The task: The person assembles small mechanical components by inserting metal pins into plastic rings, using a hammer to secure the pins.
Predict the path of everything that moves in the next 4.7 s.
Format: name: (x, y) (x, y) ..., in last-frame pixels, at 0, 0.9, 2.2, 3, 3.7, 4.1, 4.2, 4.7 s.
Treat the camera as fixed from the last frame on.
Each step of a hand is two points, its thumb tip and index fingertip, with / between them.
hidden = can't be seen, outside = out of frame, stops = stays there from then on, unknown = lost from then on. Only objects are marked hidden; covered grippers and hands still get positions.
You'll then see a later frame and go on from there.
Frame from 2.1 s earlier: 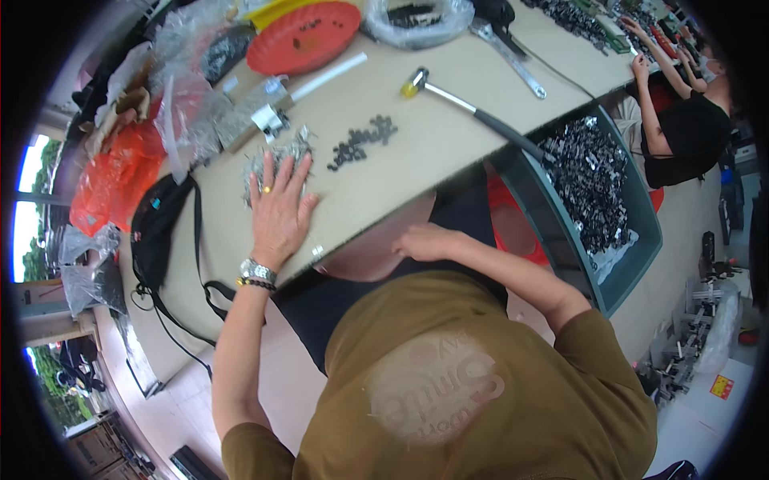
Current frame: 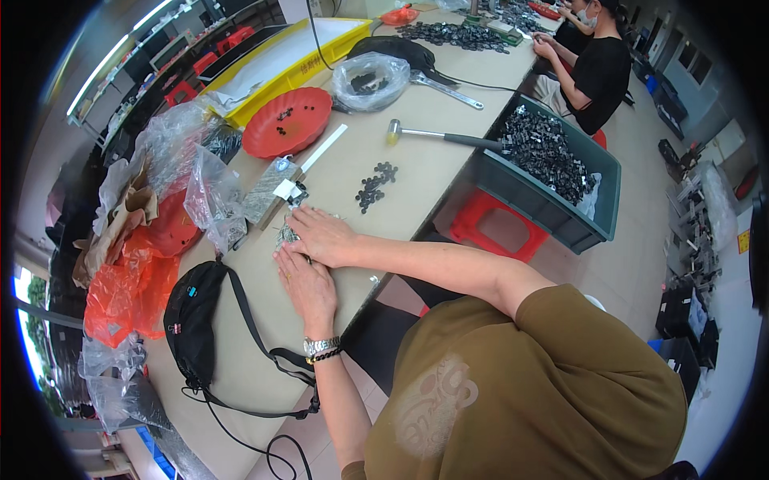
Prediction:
pile of silver metal pins: (290, 235) (306, 243) stops
thin metal pin: hidden hidden (390, 227) (362, 228) (362, 229) (369, 233) stops
small black plastic ring: hidden (346, 241) hidden (364, 227) (364, 229) hidden hidden hidden
left hand: (316, 262)/(286, 243) (343, 263)/(335, 254) (385, 225)/(383, 223) (359, 229)/(356, 228) (359, 231)/(357, 229) (363, 237)/(362, 232) stops
right hand: (290, 250)/(291, 218) (379, 197)/(380, 193) (392, 214)/(393, 204) (400, 199)/(400, 193) (400, 198)/(402, 192) (378, 209)/(373, 206) (372, 216)/(367, 214) (368, 225)/(367, 220)

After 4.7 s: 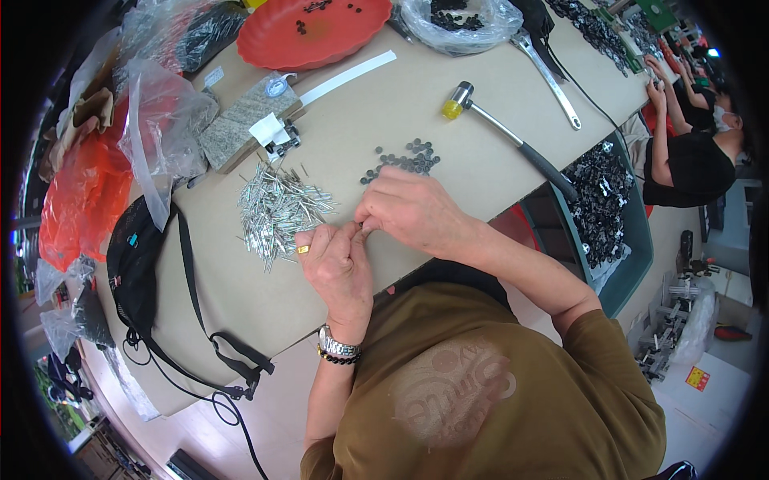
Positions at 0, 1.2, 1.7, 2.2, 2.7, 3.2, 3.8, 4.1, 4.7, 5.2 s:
hammer with yellow tip and black grip: (514, 139) (514, 139) (514, 139) (514, 139) (514, 139) (471, 177) (445, 220) (497, 167) (493, 151) (495, 135)
thin metal pin: (359, 228) hidden hidden hidden (366, 222) (367, 218) (368, 216) (369, 215) hidden hidden
left hand: (360, 231)/(357, 226) (361, 231)/(358, 228) (359, 239)/(358, 229) (359, 234)/(360, 232) (363, 224)/(359, 219) (367, 223)/(362, 218) (369, 221)/(360, 224) (365, 218)/(360, 215) (290, 35)/(269, 30) (327, 222)/(320, 217)
right hand: (368, 222)/(370, 216) (379, 233)/(377, 227) (375, 242)/(372, 237) (382, 234)/(378, 232) (480, 142)/(480, 115) (478, 192)/(472, 165) (459, 230)/(417, 199) (493, 182)/(480, 139) (496, 163)/(495, 133) (490, 152)/(489, 128)

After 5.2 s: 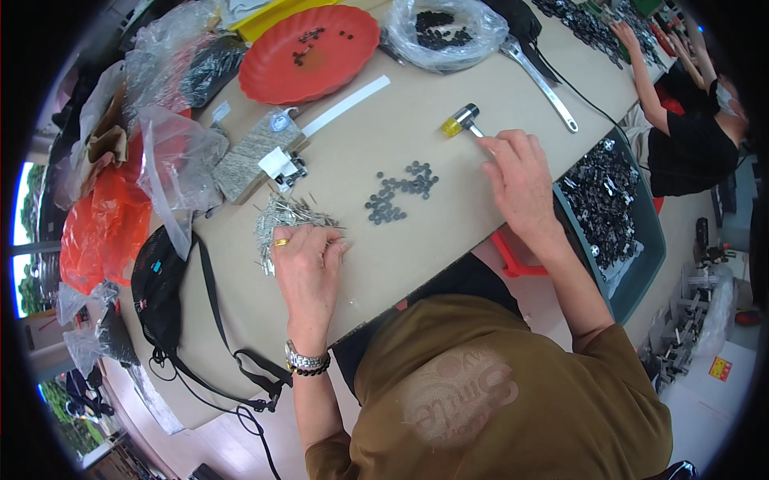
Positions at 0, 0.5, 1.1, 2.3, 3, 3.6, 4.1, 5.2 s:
hammer with yellow tip and black grip: (490, 150) (510, 169) stops
thin metal pin: hidden hidden hidden (375, 249) (390, 237) (390, 240) (393, 241) (396, 236)
small black plastic ring: hidden (397, 218) (396, 240) (396, 240) (396, 240) (396, 240) (398, 240) hidden
small black plastic ring: hidden hidden hidden hidden (391, 221) (405, 218) (411, 223) (399, 236)
left hand: (338, 244)/(331, 240) (346, 261)/(339, 260) (347, 263)/(343, 262) (367, 248)/(362, 243) (383, 237)/(382, 237) (383, 237)/(380, 236) (385, 242)/(387, 239) (393, 241)/(394, 232)
right hand: (488, 167)/(484, 144) (404, 224)/(406, 211) (416, 233)/(416, 220) (402, 222)/(398, 220) (400, 217)/(398, 219) (410, 219)/(410, 212) (417, 223)/(417, 215) (406, 236)/(405, 228)

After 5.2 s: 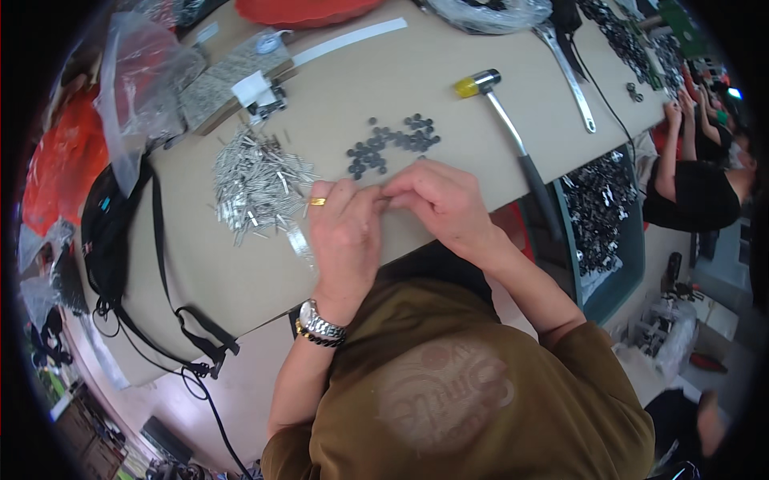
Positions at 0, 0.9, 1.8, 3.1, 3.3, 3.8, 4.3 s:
hammer with yellow tip and black grip: (519, 148) (519, 148) (509, 139) (454, 195) (494, 172) (508, 133) (529, 157)
thin metal pin: (382, 198) hidden (351, 200) (364, 195) (366, 195) hidden hidden
small black plastic ring: (387, 198) hidden (353, 197) (366, 193) (368, 192) hidden hidden
left hand: (378, 203)/(382, 192) (377, 207)/(374, 210) (354, 199)/(354, 195) (362, 192)/(356, 190) (362, 198)/(362, 191) (316, 14)/outside (313, 208)/(305, 213)
right hand: (395, 200)/(397, 190) (398, 215)/(402, 209) (497, 132)/(508, 127) (445, 198)/(431, 178) (483, 178)/(478, 157) (503, 138)/(505, 123) (405, 181)/(407, 172)

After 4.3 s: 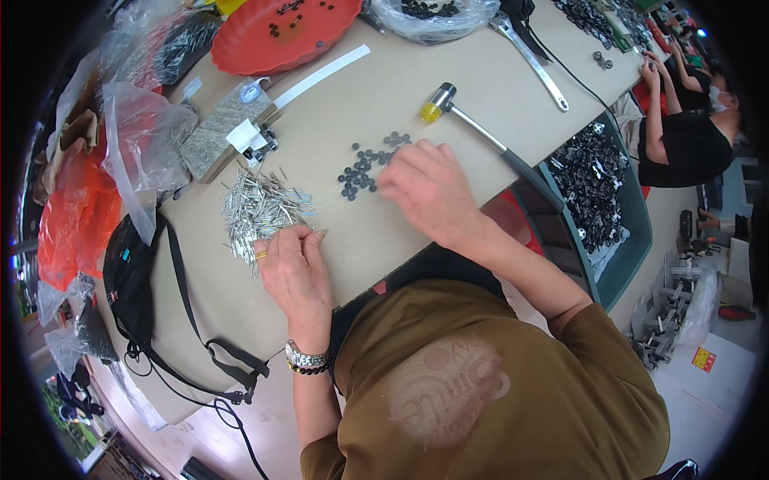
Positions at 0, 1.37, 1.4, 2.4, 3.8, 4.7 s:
thin metal pin: hidden (363, 221) (364, 221) (370, 221) hidden (398, 223)
left hand: (313, 232)/(306, 238) (354, 217)/(349, 219) (354, 217)/(349, 219) (361, 219)/(360, 219) (379, 225)/(379, 221) (390, 224)/(389, 219)
right hand: (390, 193)/(389, 184) (442, 197)/(438, 193) (441, 197)/(438, 193) (437, 196)/(436, 193) (428, 166)/(430, 161) (429, 172)/(427, 163)

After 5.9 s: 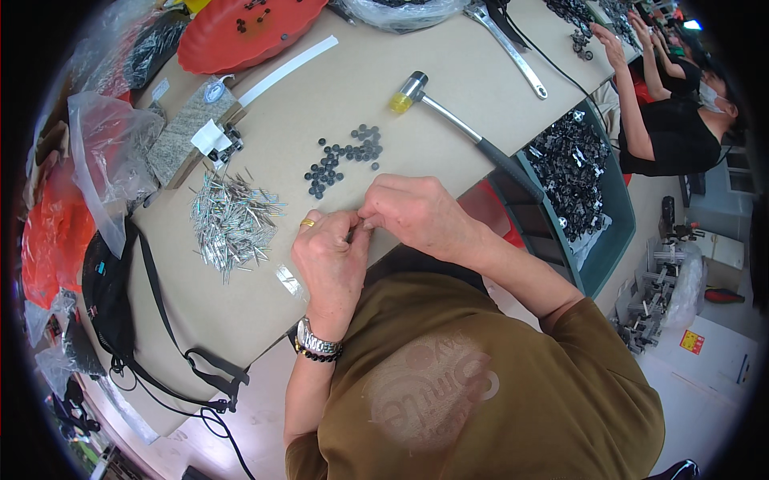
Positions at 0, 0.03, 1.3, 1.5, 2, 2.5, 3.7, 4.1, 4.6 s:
hammer with yellow tip and black grip: (473, 136) (473, 136) (473, 136) (473, 136) (473, 136) (473, 136) (409, 201) (460, 147) (454, 136)
thin metal pin: (362, 223) (362, 223) hidden hidden hidden hidden hidden (319, 204) hidden
small black plastic ring: (364, 220) (364, 219) (367, 219) (366, 219) (366, 221) (363, 220) hidden (320, 200) hidden
left hand: (365, 220)/(356, 220) (365, 220)/(356, 220) (366, 221)/(359, 222) (367, 221)/(358, 223) (364, 222)/(360, 225) (362, 220)/(356, 219) (333, 213)/(321, 220) (322, 201)/(313, 201) (221, 165)/(213, 167)
right hand: (369, 222)/(374, 213) (369, 223)/(374, 214) (373, 220)/(375, 212) (372, 221)/(373, 214) (373, 221)/(376, 216) (373, 219)/(375, 212) (428, 203)/(376, 187) (452, 157)/(441, 125) (454, 141)/(447, 115)

